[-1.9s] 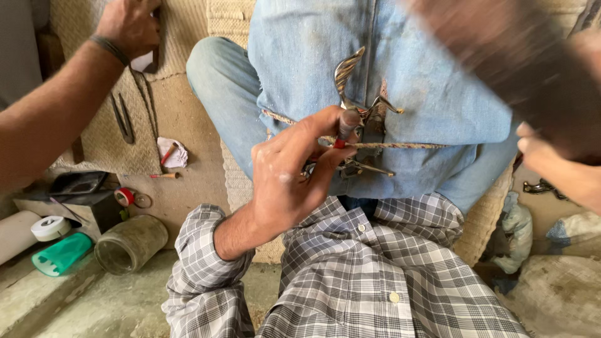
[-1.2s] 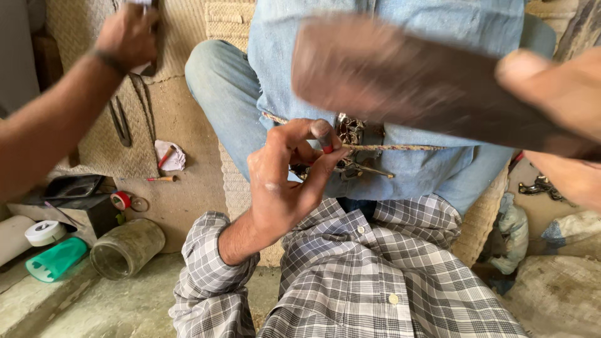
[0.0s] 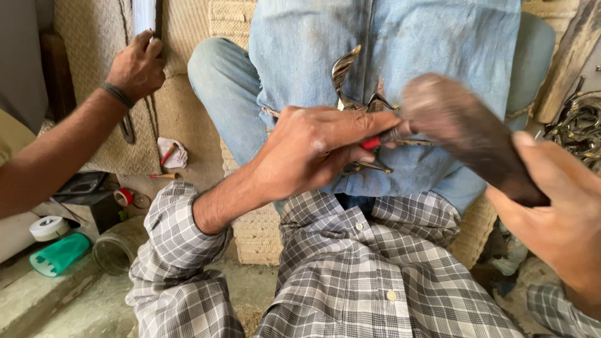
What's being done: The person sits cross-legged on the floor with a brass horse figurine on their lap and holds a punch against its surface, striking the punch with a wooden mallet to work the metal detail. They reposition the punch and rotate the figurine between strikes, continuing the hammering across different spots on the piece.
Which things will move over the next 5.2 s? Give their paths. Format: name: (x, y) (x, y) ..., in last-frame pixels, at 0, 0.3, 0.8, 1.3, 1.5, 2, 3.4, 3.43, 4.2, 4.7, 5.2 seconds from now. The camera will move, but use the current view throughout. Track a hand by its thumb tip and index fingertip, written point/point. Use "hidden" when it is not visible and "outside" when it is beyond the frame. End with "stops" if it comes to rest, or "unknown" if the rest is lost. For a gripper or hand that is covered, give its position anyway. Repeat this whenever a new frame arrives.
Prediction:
metal punch with red band: (379, 141) (382, 149) (383, 158) (383, 191) (375, 197) (341, 104) (332, 116) (332, 117) (339, 129) (348, 115) (351, 109)
dark wooden mallet: (479, 139) (569, 179) (473, 174) (477, 215) (459, 223) (539, 196) (494, 68) (491, 67) (436, 99) (448, 82) (451, 78)
left hand: (372, 159)/(398, 113) (372, 165)/(402, 128) (358, 159)/(409, 142) (350, 178)/(407, 187) (357, 181)/(402, 204) (323, 115)/(351, 97) (348, 126)/(324, 94) (347, 127)/(322, 94) (349, 131)/(327, 107) (357, 128)/(343, 85) (362, 124)/(352, 81)
right hand: (496, 185)/(520, 165) (504, 191)/(521, 188) (474, 199)/(514, 180) (471, 208)/(494, 210) (466, 213)/(490, 220) (450, 200)/(465, 197) (471, 142)/(518, 67) (473, 139)/(522, 60) (508, 116)/(468, 71) (513, 100)/(472, 44) (509, 102)/(476, 40)

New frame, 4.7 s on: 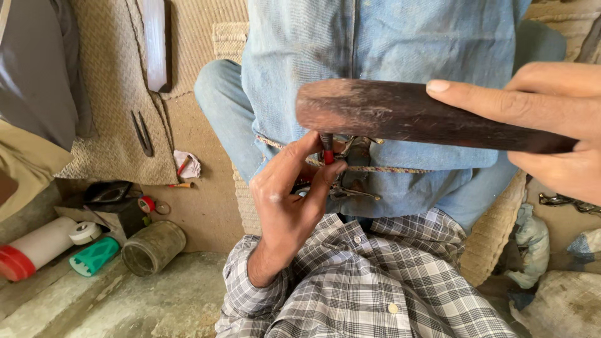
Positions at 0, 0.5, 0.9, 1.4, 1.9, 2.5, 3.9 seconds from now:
metal punch with red band: (328, 153) (330, 148) (313, 172) (320, 171) (341, 166) (359, 170) (325, 176)
dark wooden mallet: (432, 115) (434, 111) (453, 95) (457, 100) (471, 104) (485, 136) (445, 144)
left hand: (338, 164)/(321, 127) (343, 161)/(329, 123) (329, 178)/(314, 146) (333, 173)/(313, 153) (342, 172)/(340, 140) (355, 184)/(368, 146) (330, 183)/(325, 164)
right hand: (502, 132)/(450, 83) (499, 134)/(455, 79) (521, 138)/(487, 74) (522, 143)/(504, 86) (506, 168)/(478, 124) (501, 192)/(503, 133) (516, 190)/(489, 144)

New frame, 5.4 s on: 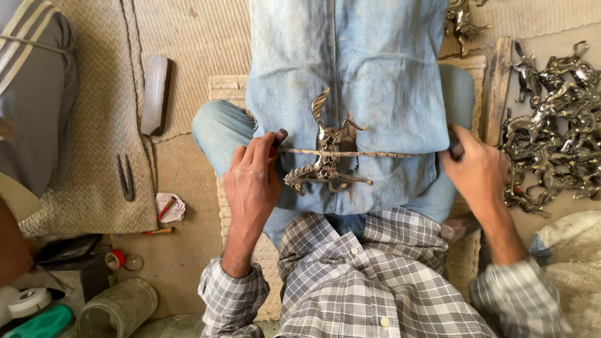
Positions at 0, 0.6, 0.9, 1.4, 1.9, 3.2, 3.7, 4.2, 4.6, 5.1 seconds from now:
metal punch with red band: (276, 146) (258, 158) (243, 196) (306, 206) (359, 221) (322, 213) (312, 211) (270, 243) (221, 183) (339, 199)
brass horse figurine: (330, 152) (330, 152) (330, 152) (339, 147) (376, 143) (362, 148) (360, 152) (354, 150) stops
thin twisted rope: (371, 154) (390, 163) (409, 196) (436, 157) (405, 221) (370, 205) (367, 206) (388, 203) (376, 161) (390, 141)
left hand: (269, 156)/(274, 136) (261, 161)/(263, 149) (269, 182)/(258, 177) (323, 190)/(306, 184) (376, 216)/(363, 169) (335, 191)/(299, 169) (324, 187)/(283, 166) (297, 219)/(285, 194) (234, 170)/(239, 173) (355, 200)/(337, 160)
right hand: (446, 145)/(452, 121) (461, 89)/(450, 83) (596, 181)/(519, 158) (351, 196)/(350, 155) (386, 176)/(382, 147) (390, 182)/(389, 155) (389, 188)/(382, 161) (450, 161)/(445, 153) (462, 86)/(459, 86) (489, 39)/(466, 30)

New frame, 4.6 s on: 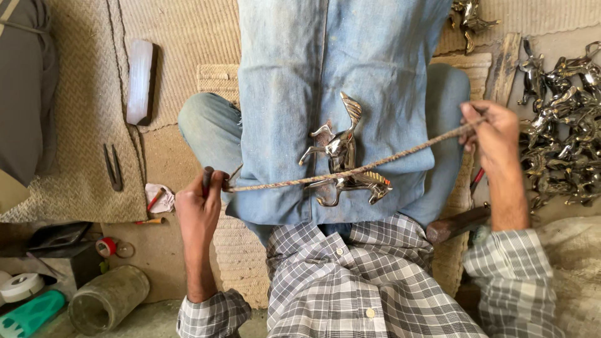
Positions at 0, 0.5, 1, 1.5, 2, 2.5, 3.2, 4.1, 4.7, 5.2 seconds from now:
metal punch with red band: (206, 185) (323, 215) (335, 208) (336, 143) (372, 112) (389, 98) (387, 109) (378, 112) (396, 115) (406, 127)
dark wooden mallet: (460, 224) (460, 224) (460, 224) (490, 210) (518, 146) (515, 105) (449, 97) (455, 89) (465, 109) (479, 137)
brass horse figurine: (342, 158) (340, 157) (345, 153) (366, 153) stops
thin twisted rope: (366, 168) (379, 152) (392, 160) stops
left hand: (219, 172)/(225, 175) (339, 215)/(321, 176) (346, 203)/(338, 170) (341, 148)/(350, 120) (377, 120)/(381, 88) (383, 113)/(404, 65) (382, 120)/(398, 83) (378, 120)/(383, 87) (379, 128)/(411, 86) (395, 139)/(429, 102)
right hand: (460, 93)/(457, 92) (491, 51)/(469, 34) (477, 193)/(477, 161) (469, 209)/(473, 197) (465, 167)/(494, 135) (486, 176)/(502, 139) (482, 142)/(488, 98) (494, 142)/(489, 80) (480, 161)/(493, 99) (465, 182)/(483, 143)

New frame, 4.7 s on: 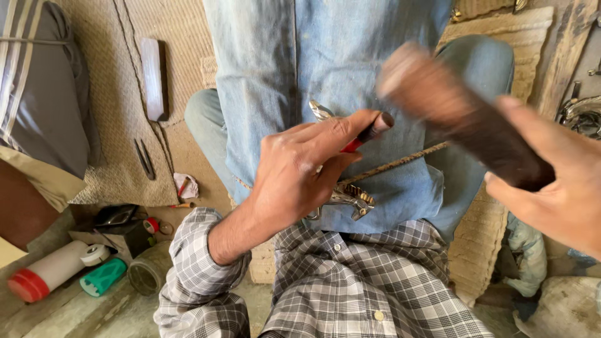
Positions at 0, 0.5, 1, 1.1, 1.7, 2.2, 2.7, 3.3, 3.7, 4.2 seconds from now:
metal punch with red band: (361, 140) (374, 153) (374, 168) (350, 144) (319, 144) (320, 150) (306, 153) hidden hidden hidden
dark wooden mallet: (468, 117) (492, 146) (459, 166) (484, 159) (470, 103) (450, 92) (425, 101) (365, 147) (373, 169) (386, 150)
left hand: (346, 151)/(371, 109) (365, 164)/(397, 126) (364, 170)/(395, 143) (351, 150)/(370, 132) (327, 154)/(319, 116) (327, 157)/(324, 123) (316, 155)/(299, 128) (310, 184)/(268, 176) (316, 190)/(249, 187) (318, 177)/(285, 165)
right hand: (488, 177)/(507, 104) (473, 198)/(498, 153) (467, 202)/(507, 159) (462, 196)/(497, 154) (492, 158)/(513, 127) (497, 153)/(509, 111) (501, 131)/(465, 108) (454, 160)/(403, 149) (435, 177)/(353, 170) (455, 169)/(377, 146)

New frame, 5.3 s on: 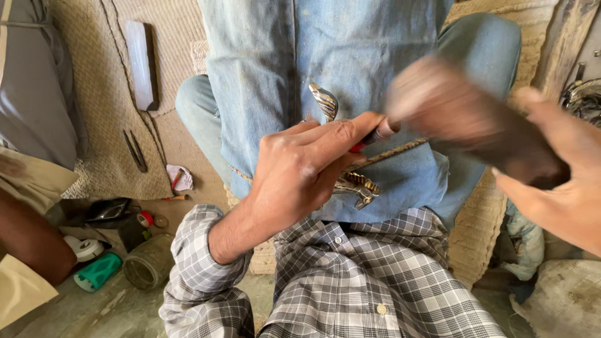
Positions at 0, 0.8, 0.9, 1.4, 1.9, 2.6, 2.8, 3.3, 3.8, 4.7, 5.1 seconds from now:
metal punch with red band: (366, 142) (377, 163) (380, 166) (319, 143) (311, 149) (299, 131) (296, 126) (288, 114) (385, 119) (390, 151) (386, 158)
dark wooden mallet: (479, 124) (475, 164) (554, 160) (464, 121) (493, 65) (404, 142) (403, 142) (543, 167) (527, 159) (529, 182) (532, 190)
left hand: (359, 150)/(375, 112) (358, 182)/(392, 142) (359, 179)/(399, 145) (329, 151)/(321, 115) (322, 151)/(312, 128) (315, 173)/(283, 160) (314, 178)/(270, 163) (307, 131)/(283, 89) (374, 143)/(420, 93) (369, 162)/(428, 145) (362, 170)/(425, 160)
right hand: (499, 165)/(515, 106) (484, 188)/(520, 157) (484, 190)/(516, 160) (500, 165)/(515, 114) (540, 145)/(489, 103) (488, 145)/(417, 114) (479, 151)/(410, 121) (457, 167)/(520, 115) (450, 197)/(486, 182) (445, 204)/(487, 187) (451, 206)/(511, 187)

